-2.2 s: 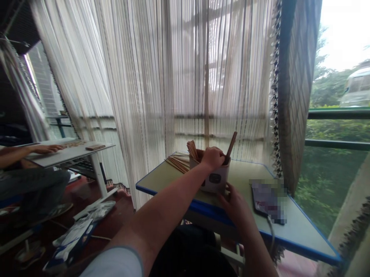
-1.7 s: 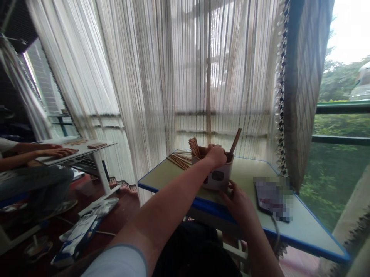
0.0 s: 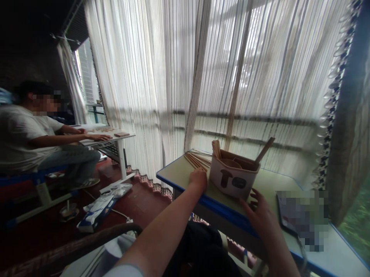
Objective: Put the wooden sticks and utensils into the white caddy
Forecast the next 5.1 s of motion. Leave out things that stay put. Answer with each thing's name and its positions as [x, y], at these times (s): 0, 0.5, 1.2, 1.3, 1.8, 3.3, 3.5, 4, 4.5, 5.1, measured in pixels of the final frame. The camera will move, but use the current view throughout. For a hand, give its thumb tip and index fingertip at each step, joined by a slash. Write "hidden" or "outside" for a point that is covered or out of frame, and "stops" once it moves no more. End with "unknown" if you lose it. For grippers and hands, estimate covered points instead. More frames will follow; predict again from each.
wooden chopstick: hidden [187, 166] [186, 167] [186, 167] [193, 164] [195, 164] [196, 164] [196, 165] [190, 167] [199, 160]
left hand: [202, 175]/[204, 175] [204, 176]/[208, 172] [204, 175]/[206, 175] [204, 175]/[207, 175] [204, 175]/[206, 175] [203, 176]/[206, 175] [204, 176]/[207, 175] [206, 177]/[207, 177] [206, 177]/[209, 176] [207, 162]/[209, 157]
right hand: [242, 199]/[251, 189] [242, 198]/[255, 187] [242, 198]/[254, 188] [242, 198]/[254, 188] [242, 199]/[245, 200] [239, 201]/[239, 202] stops

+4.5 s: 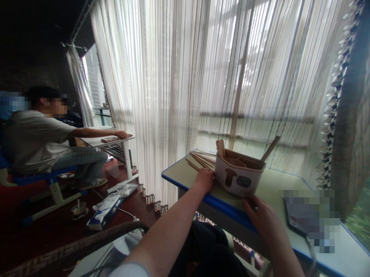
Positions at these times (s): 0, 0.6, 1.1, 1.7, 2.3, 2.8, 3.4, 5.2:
wooden chopstick: [195, 167] [204, 159] [225, 138] [258, 141] [261, 144] [268, 140] [270, 149] hidden
left hand: [211, 177]/[213, 176] [211, 162]/[213, 157] [220, 119]/[225, 115] [249, 112]/[255, 112] [263, 104]/[267, 105] [270, 138]/[269, 136] [268, 138]/[264, 139] unknown

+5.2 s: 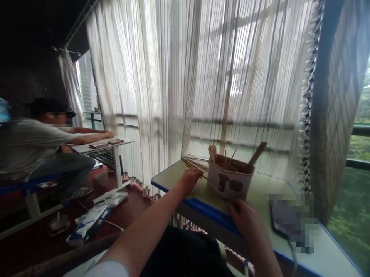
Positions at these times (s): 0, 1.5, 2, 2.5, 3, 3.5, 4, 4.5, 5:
wooden chopstick: hidden hidden hidden hidden hidden [192, 170] [189, 170] [172, 171] [184, 174]

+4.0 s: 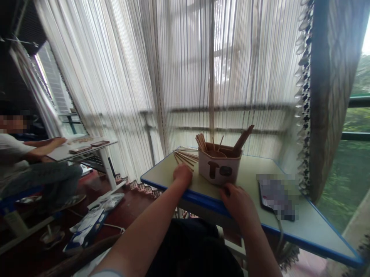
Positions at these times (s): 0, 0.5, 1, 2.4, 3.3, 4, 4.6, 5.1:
wooden chopstick: [178, 162] [160, 166] [171, 167] [192, 151] [220, 117] [232, 132] [236, 138] [236, 138]
left hand: [188, 168]/[185, 167] [174, 176]/[176, 178] [184, 174]/[188, 174] [194, 135]/[195, 133] [221, 113]/[221, 113] [230, 138]/[229, 135] [230, 146]/[229, 146] [186, 165]/[186, 158]

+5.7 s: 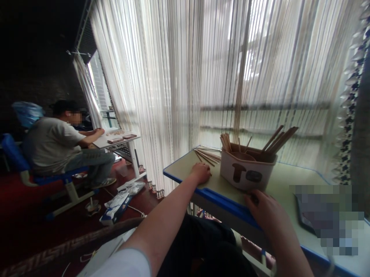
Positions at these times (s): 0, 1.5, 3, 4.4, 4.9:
wooden chopstick: [203, 164] [212, 175] [254, 117] [268, 140] [268, 138]
left hand: [209, 172]/[210, 170] [207, 171]/[209, 167] [251, 142]/[251, 140] [258, 144]/[261, 139] [210, 153]/[205, 145]
right hand: [247, 196]/[248, 197] [248, 196]/[249, 197] [263, 190]/[257, 199] [258, 187]/[255, 197] [255, 189]/[255, 199]

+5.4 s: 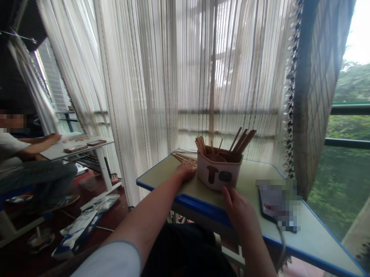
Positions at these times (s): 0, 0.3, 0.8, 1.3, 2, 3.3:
wooden chopstick: [182, 160] [182, 160] [179, 162] [183, 172] [190, 186] hidden
left hand: [197, 169]/[195, 163] [195, 169]/[193, 167] [188, 164]/[185, 166] unknown

